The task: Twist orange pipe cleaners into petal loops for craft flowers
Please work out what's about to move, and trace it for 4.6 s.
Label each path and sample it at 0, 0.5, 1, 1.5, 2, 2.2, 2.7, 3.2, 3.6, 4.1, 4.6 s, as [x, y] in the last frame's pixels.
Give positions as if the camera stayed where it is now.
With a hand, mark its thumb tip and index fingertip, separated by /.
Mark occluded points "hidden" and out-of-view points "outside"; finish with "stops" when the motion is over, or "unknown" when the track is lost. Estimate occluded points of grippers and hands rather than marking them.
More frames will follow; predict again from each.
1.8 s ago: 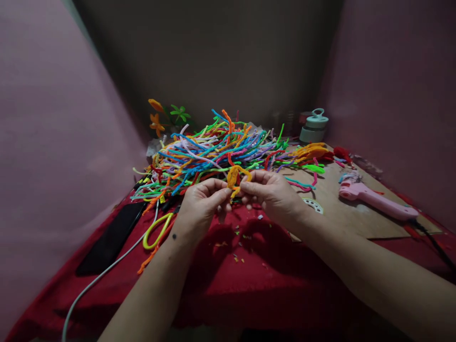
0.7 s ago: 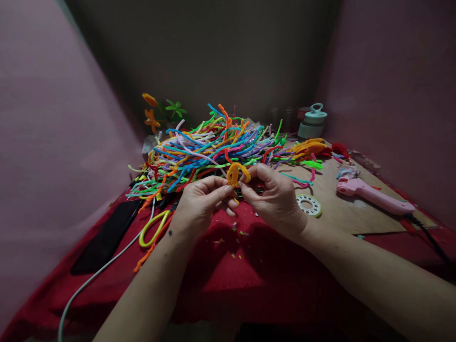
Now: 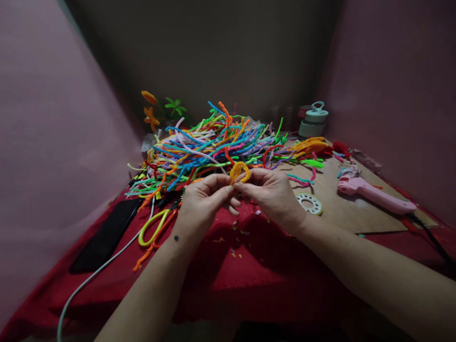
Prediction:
orange pipe cleaner petal: [238, 173] [243, 182] [242, 187] [242, 186] [243, 186] [238, 175] [232, 181] [230, 188] [230, 188] [234, 191] [232, 192]
left hand: [238, 187]/[238, 183] [240, 188]/[237, 188] [238, 192]/[230, 193] [226, 184]/[221, 179] [245, 195]/[244, 196] [243, 190]/[240, 194] [232, 186]/[233, 181] [232, 192]/[234, 185] [234, 189]/[234, 190] [235, 186]/[234, 189] [227, 181]/[228, 187]
right hand: [236, 185]/[234, 185] [242, 170]/[241, 174] [243, 170]/[243, 178] [240, 172]/[239, 179] [240, 174]/[240, 184] [239, 177]/[236, 181] [232, 189]/[242, 201] [227, 200]/[238, 208] stops

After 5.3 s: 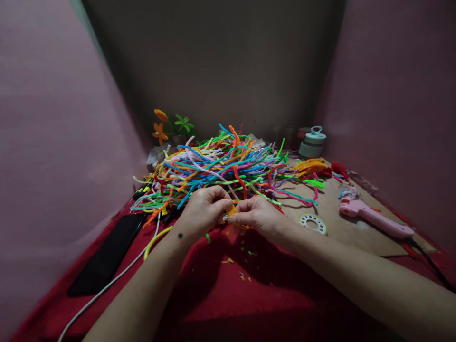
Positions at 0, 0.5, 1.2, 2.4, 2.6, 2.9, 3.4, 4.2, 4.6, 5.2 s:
orange pipe cleaner petal: [232, 211] [243, 203] [247, 201] [247, 201] [248, 202] [248, 203] [249, 208] [245, 208] [241, 205] [238, 209]
left hand: [235, 202]/[231, 206] [239, 220]/[235, 226] [238, 214]/[231, 208] [252, 216]/[244, 210] [248, 217]/[242, 210] [247, 220]/[247, 215] [246, 228]/[254, 229] [249, 220]/[242, 220] [245, 218]/[237, 216] [243, 216]/[240, 208]
right hand: [227, 221]/[238, 227] [240, 210]/[243, 218] [244, 207]/[245, 215] [249, 213]/[250, 212] [251, 214]/[251, 210] [250, 218]/[251, 216] [250, 224]/[250, 222] [248, 222]/[251, 219] [242, 218]/[243, 221] [239, 225]/[245, 229]

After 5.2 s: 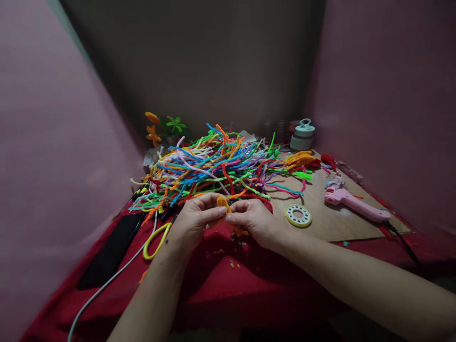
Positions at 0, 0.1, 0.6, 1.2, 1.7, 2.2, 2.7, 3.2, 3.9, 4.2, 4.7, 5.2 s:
orange pipe cleaner petal: [224, 204] [223, 204] [222, 212] [223, 209] [227, 208] [233, 199] [238, 195] [241, 191] [229, 187] [228, 195] [228, 199] [225, 201]
left hand: [228, 210]/[227, 203] [228, 211]/[227, 202] [225, 216]/[226, 210] [229, 215]/[227, 215] [232, 210]/[228, 216] [226, 195]/[225, 202] [233, 209]/[229, 216] [240, 209]/[237, 218] [212, 197]/[209, 204] [229, 189]/[228, 193] [230, 198]/[231, 194] [231, 203]/[228, 206]
right hand: [225, 219]/[231, 222] [225, 220]/[231, 224] [225, 228]/[231, 232] [227, 228]/[231, 229] [228, 224]/[236, 225] [228, 208]/[237, 214] [231, 201]/[238, 209] [236, 196]/[237, 198] [227, 195]/[233, 201] [228, 207]/[233, 212] [229, 210]/[236, 218] [227, 214]/[237, 222]

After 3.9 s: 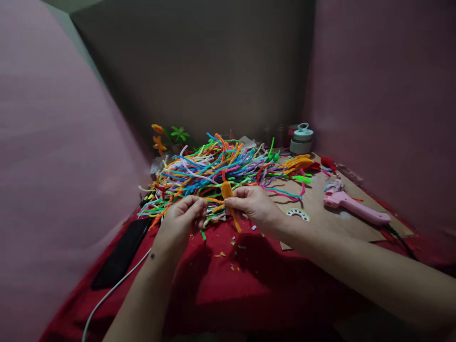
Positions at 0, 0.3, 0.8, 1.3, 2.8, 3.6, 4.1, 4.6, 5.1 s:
orange pipe cleaner petal: [227, 194] [227, 201] [228, 205] [225, 207] [230, 208] [232, 199] [236, 203] [240, 198] [237, 201]
left hand: [212, 204]/[210, 210] [228, 196]/[227, 199] [229, 204]/[230, 200] [230, 209]/[228, 212] [233, 208]/[232, 211] [231, 209]/[228, 212] [229, 210]/[227, 216] [229, 206]/[232, 210] [233, 213]/[235, 213]
right hand: [225, 201]/[231, 206] [227, 212]/[232, 217] [228, 215]/[236, 223] [226, 219]/[236, 227] [231, 220]/[239, 225] [232, 207]/[238, 211] [235, 213]/[238, 217] [235, 205]/[235, 207] [232, 208]/[230, 208]

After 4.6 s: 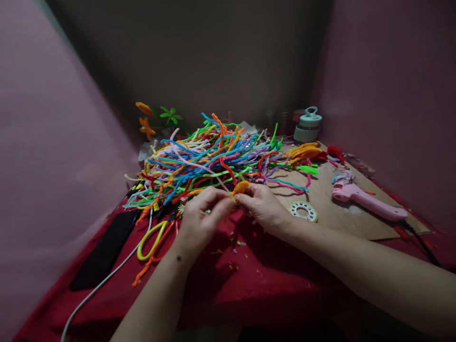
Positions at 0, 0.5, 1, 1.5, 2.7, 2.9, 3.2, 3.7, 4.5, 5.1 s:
orange pipe cleaner petal: [239, 189] [237, 193] [238, 192] [241, 187] [242, 186] [241, 185] [243, 187] [243, 189] [230, 170] [305, 134]
left hand: [228, 199]/[230, 203] [231, 206]/[234, 207] [233, 206]/[232, 209] [222, 194]/[226, 197] [228, 200]/[237, 207] [232, 204]/[238, 211] [233, 208]/[234, 210] [238, 207]/[239, 216] [224, 186]/[221, 186] [297, 142]/[292, 150]

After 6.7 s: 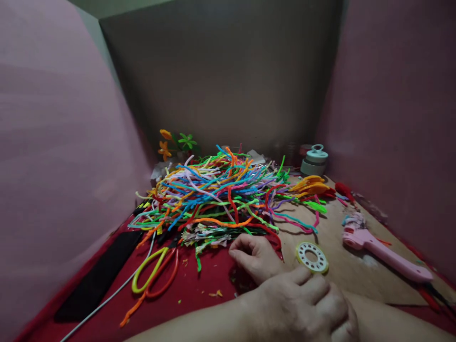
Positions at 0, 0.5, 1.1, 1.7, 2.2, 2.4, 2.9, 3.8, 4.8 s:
left hand: [351, 335]/[342, 313] [202, 193]/[202, 183] [203, 195]/[203, 193] [194, 191]/[196, 177] [195, 195]/[200, 190] [196, 201]/[202, 198] [207, 203]/[208, 206] [210, 206]/[212, 192] [218, 205]/[223, 187]
right hand: [231, 253]/[230, 257] [231, 256]/[231, 261] [231, 260]/[227, 262] [231, 263]/[226, 266] [230, 265]/[230, 271] [230, 264]/[230, 271] [229, 259]/[231, 268] [230, 265]/[229, 272] [228, 209]/[232, 210]

